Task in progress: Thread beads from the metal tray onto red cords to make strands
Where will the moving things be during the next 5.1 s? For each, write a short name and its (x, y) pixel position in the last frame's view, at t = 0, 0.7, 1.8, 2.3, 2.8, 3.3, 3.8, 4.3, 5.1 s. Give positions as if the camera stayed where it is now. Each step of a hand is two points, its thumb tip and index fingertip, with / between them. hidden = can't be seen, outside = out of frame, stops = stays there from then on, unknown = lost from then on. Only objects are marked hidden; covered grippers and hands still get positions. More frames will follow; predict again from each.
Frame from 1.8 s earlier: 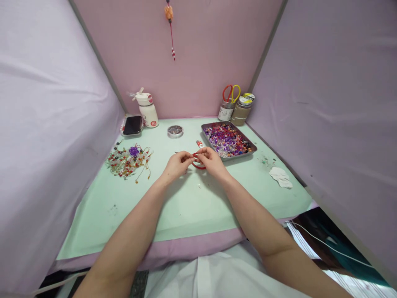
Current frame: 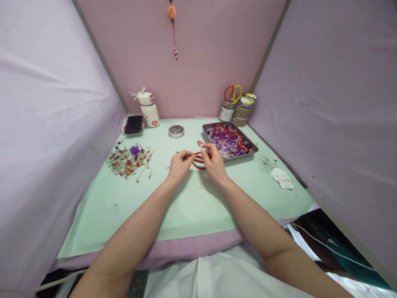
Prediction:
right hand: (203, 152)/(203, 148) (200, 154)/(198, 157) (226, 142)/(225, 143) (226, 144)/(225, 145) (220, 146)/(218, 148) (220, 146)/(219, 148) (220, 145)/(219, 148) (221, 148)/(219, 152) (223, 136)/(219, 137)

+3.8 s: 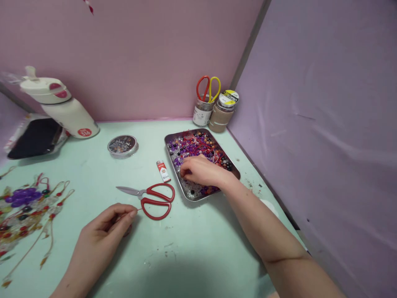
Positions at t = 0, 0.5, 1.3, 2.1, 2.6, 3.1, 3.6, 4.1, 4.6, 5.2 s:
red cord with beads: (135, 211) (135, 210) (131, 209) (127, 214) (129, 215) stops
left hand: (136, 215)/(133, 215) (137, 214)/(134, 214) (133, 210)/(131, 211) (126, 215)/(129, 214) (126, 216)/(131, 215) (126, 217)/(131, 216) (125, 217)/(132, 215) (126, 217)/(133, 215) (127, 217)/(134, 215) (130, 215)/(135, 214)
right hand: (188, 175)/(186, 180) (190, 179)/(187, 186) (190, 166)/(185, 168) (137, 206)/(137, 206) (135, 212)/(138, 205) (135, 212)/(138, 206) (134, 214)/(137, 207) (134, 215)/(138, 208) stops

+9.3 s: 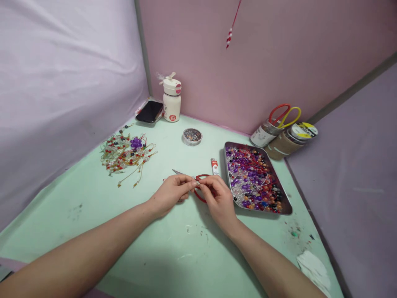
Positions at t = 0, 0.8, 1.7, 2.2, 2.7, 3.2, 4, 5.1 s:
left hand: (199, 183)/(196, 187) (199, 183)/(197, 187) (194, 177)/(201, 174) (201, 183)/(200, 183) (202, 183)/(197, 185) stops
right hand: (203, 185)/(200, 185) (204, 185)/(203, 189) (214, 183)/(212, 188) (211, 183)/(208, 187) (217, 176)/(216, 181) (269, 179)/(262, 180) (253, 176)/(250, 178) (250, 185)/(246, 184)

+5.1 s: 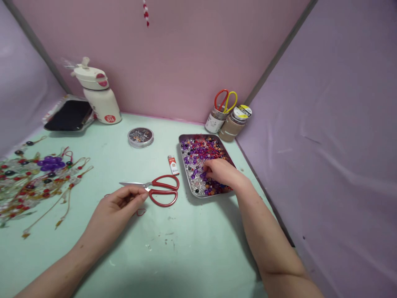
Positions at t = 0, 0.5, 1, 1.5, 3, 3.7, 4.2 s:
right hand: (209, 174)/(206, 174) (217, 161)/(212, 162) (210, 169)/(208, 172) (211, 168)/(208, 171) (152, 195)/(154, 195) (151, 196)/(154, 195) (189, 165)/(186, 166)

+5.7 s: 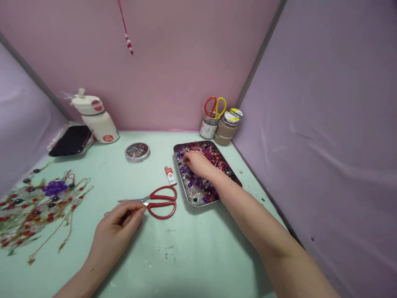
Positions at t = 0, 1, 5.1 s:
red cord with beads: (143, 209) (139, 211) (126, 224)
left hand: (145, 210)/(143, 210) (144, 209)/(146, 210) outside/(191, 286)

